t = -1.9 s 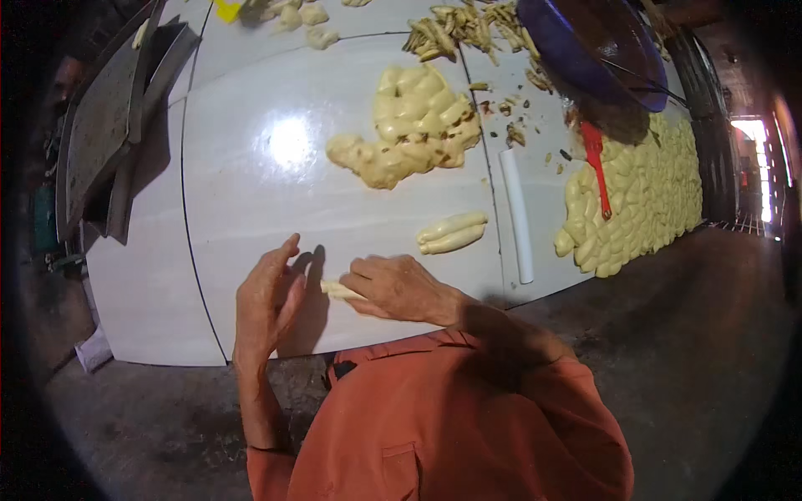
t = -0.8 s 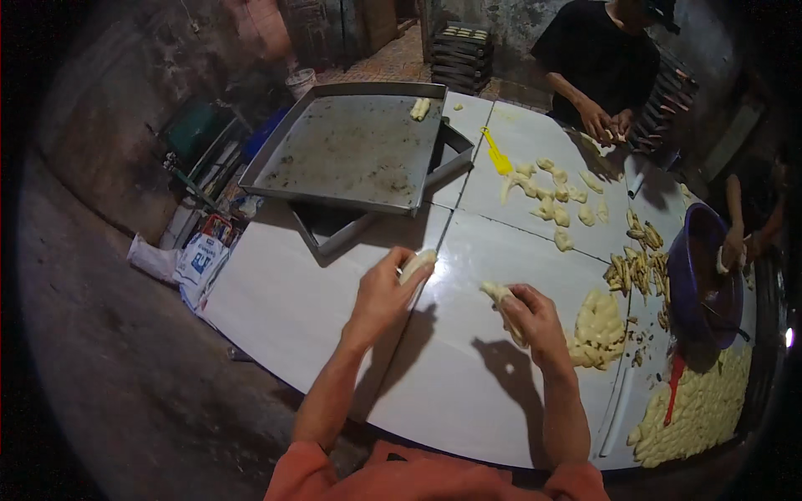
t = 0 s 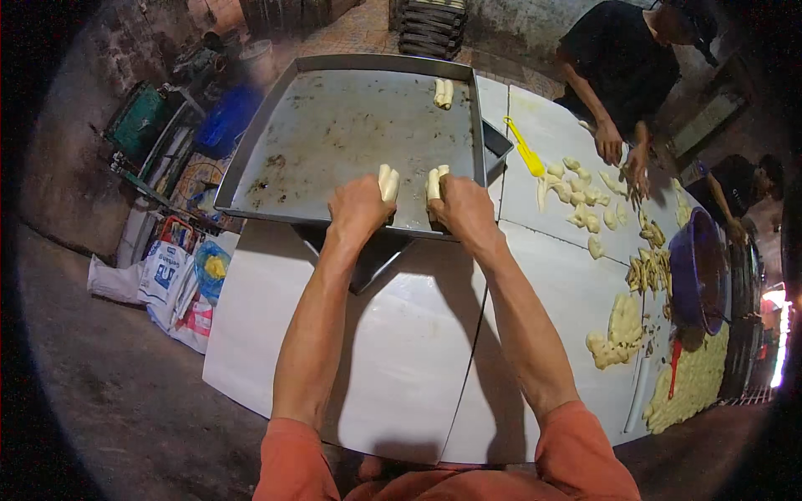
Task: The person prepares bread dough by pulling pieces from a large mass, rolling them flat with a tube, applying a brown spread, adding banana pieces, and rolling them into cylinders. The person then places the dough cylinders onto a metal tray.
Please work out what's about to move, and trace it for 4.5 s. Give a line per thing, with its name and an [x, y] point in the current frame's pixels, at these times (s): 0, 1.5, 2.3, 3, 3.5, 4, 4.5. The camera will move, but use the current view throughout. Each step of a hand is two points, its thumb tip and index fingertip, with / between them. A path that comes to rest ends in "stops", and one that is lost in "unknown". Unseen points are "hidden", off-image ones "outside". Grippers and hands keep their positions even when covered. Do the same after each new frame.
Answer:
greasy clear plastic bag: hidden hidden hidden [416, 434] [536, 392] [567, 404] [600, 411]
left hand: [392, 202]/[373, 189] [426, 181]/[419, 166] [288, 407]/[266, 402] [425, 461]/[415, 436] [480, 451]/[474, 420] [439, 461]/[424, 438] [377, 474]/[362, 455]
right hand: [432, 198]/[446, 189] [459, 185]/[463, 170] [377, 399]/[373, 392] [422, 451]/[412, 408] [514, 397]/[551, 361] [558, 397]/[579, 372] [590, 410]/[610, 390]

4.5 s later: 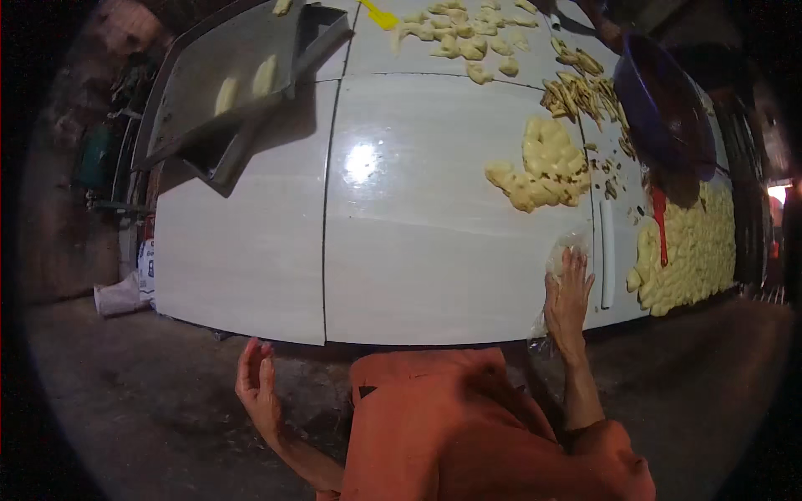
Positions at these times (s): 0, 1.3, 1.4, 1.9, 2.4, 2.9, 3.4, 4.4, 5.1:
red spatula: [660, 223] [660, 223] [660, 223] [660, 223] [660, 223] [652, 204] [646, 198] stops
large clump of dough: hidden hidden hidden hidden hidden hidden [656, 298] [640, 299] [648, 297]
left hand: [265, 354]/[252, 335] [237, 324]/[236, 321] [237, 328]/[236, 323] [213, 286]/[204, 289] [182, 308]/[162, 309] [492, 189]/[482, 174] [636, 281]/[635, 243] [649, 279]/[614, 242] [642, 311]/[632, 305]
right hand: [545, 276]/[567, 247] [276, 368]/[280, 348] [277, 365]/[281, 345] [333, 335]/[334, 309] [645, 257]/[653, 252] [640, 217]/[638, 222] [670, 295]/[667, 298] [656, 293]/[648, 298] [657, 293]/[657, 290]

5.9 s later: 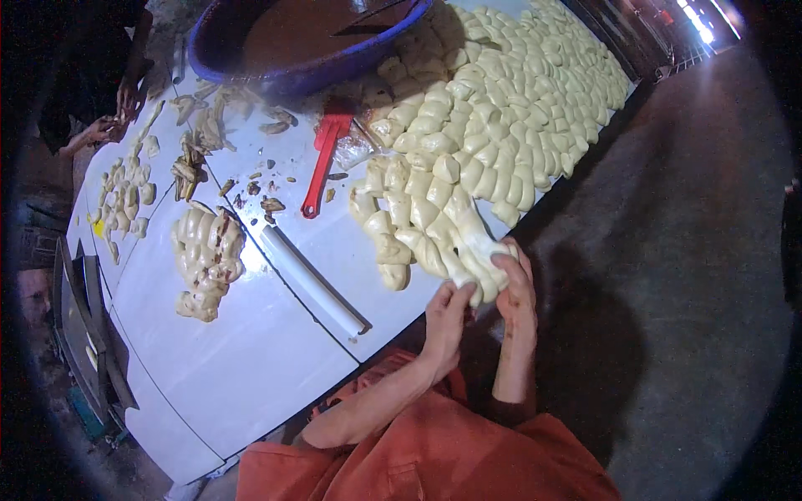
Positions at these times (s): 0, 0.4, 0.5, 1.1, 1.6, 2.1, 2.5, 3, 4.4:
large clump of dough: [476, 263] [464, 277] [464, 270] [502, 307] [507, 338] [259, 395] [129, 324] [138, 313] [137, 318]
left hand: [468, 277]/[471, 282] [452, 283]/[440, 275] [453, 271]/[453, 269] [500, 334]/[497, 321] [510, 363]/[509, 345] [273, 420]/[263, 398] [127, 346]/[129, 335] [147, 359]/[145, 354] [464, 261]/[461, 248]
right hand: [494, 250]/[492, 236] [470, 242]/[476, 233] [465, 239]/[471, 237] [531, 306]/[526, 291] [544, 347]/[540, 318] [290, 402]/[281, 362] [124, 315]/[124, 296] [151, 306]/[146, 284] [567, 248]/[565, 238]

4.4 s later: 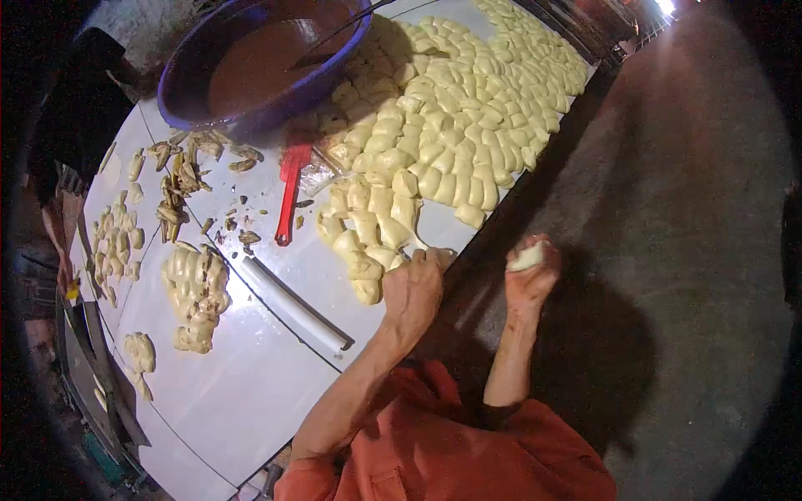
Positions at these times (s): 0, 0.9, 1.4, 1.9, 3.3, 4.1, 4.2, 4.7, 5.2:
small dough piece: [420, 252] [190, 412] [166, 414] hidden [164, 420] stops
small dough piece: [526, 258] [238, 380] [191, 388] [182, 393] stops
small oblong dough piece: hidden [214, 396] [159, 391] stops
stretched strip of dough pieces: [367, 269] [367, 269] [367, 269] [367, 269] [371, 328] [139, 454] [142, 455] [176, 453] [178, 437]
left hand: [438, 268]/[432, 256] [199, 412]/[186, 405] [177, 418]/[156, 414] [180, 393]/[166, 382] [360, 355]/[347, 338] [167, 466]/[155, 468] [168, 464]/[158, 464] [177, 458]/[179, 456] [171, 447]/[162, 443]
right hand: [539, 240]/[535, 231] [234, 399]/[229, 377] [187, 385]/[180, 371] [236, 349]/[236, 340] [402, 336]/[398, 317] [149, 437]/[147, 425] [146, 438]/[144, 426] [178, 430]/[181, 414] [217, 393]/[220, 367]

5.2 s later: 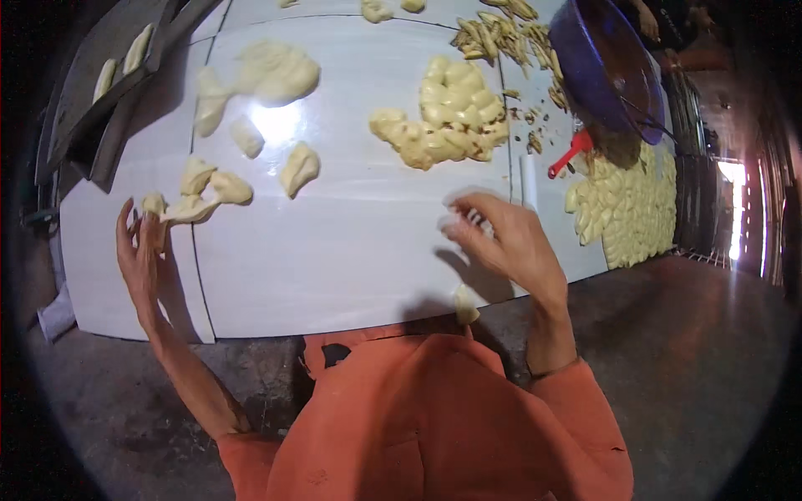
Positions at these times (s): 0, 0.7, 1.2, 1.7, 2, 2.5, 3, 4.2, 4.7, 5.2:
teardrop-shaped dough piece: [465, 304] [347, 117] [341, 112] stops
small dough piece: hidden hidden [590, 224] [591, 235] [590, 245] [587, 262] [569, 319] [216, 227] [206, 245] hidden
small dough piece: hidden hidden [599, 238] [594, 242] [604, 258] [599, 248] [618, 300] [295, 239] [283, 162] [282, 159]
left hand: [149, 207]/[136, 190] [161, 228]/[142, 207] [389, 202]/[386, 170] [589, 239]/[593, 218] [586, 256]/[594, 235] [577, 271]/[588, 255] [551, 335]/[567, 321] [226, 233]/[215, 212] [261, 225]/[247, 189] [313, 173]/[298, 140]
right hand: [449, 224]/[455, 199] [361, 115]/[363, 93] [583, 238]/[582, 240] [586, 247]/[588, 248] [598, 267]/[599, 260] [595, 247]/[592, 247] [610, 317]/[616, 286] [299, 243]/[286, 222] [296, 157]/[289, 136] [546, 201]/[546, 198]

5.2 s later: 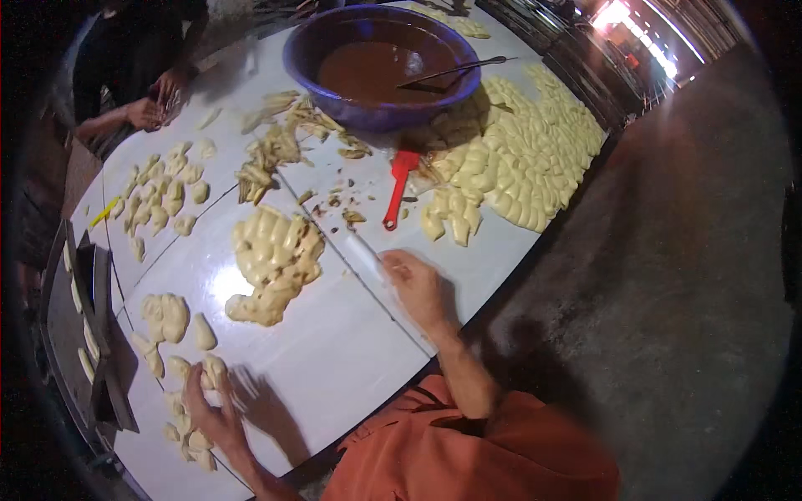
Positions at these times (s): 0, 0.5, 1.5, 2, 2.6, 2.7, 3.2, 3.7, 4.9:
lumpy cluster of dough pieces: [449, 215] [451, 215] [283, 345] [149, 407] [148, 408] [147, 408] [147, 411] [155, 425] [142, 432]
torn dough piece: hidden hidden hidden hidden [113, 338] [116, 342] [138, 365] stops
torn dough piece: hidden hidden hidden hidden hidden hidden hidden [115, 363] [275, 430]
left hand: [221, 378]/[199, 365] [452, 211]/[438, 194] [285, 359]/[269, 359] [151, 415]/[142, 410] [147, 413]/[142, 407] [144, 418]/[141, 412] [150, 410]/[140, 400] [150, 428]/[144, 421] [201, 427]/[182, 415]
right hand: [382, 266]/[387, 258] [464, 225]/[470, 224] [303, 343]/[296, 322] [147, 389]/[148, 374] [109, 341]/[105, 329] [111, 351]/[108, 341] [141, 397]/[135, 387] [108, 354]/[107, 349] [284, 421]/[280, 406]

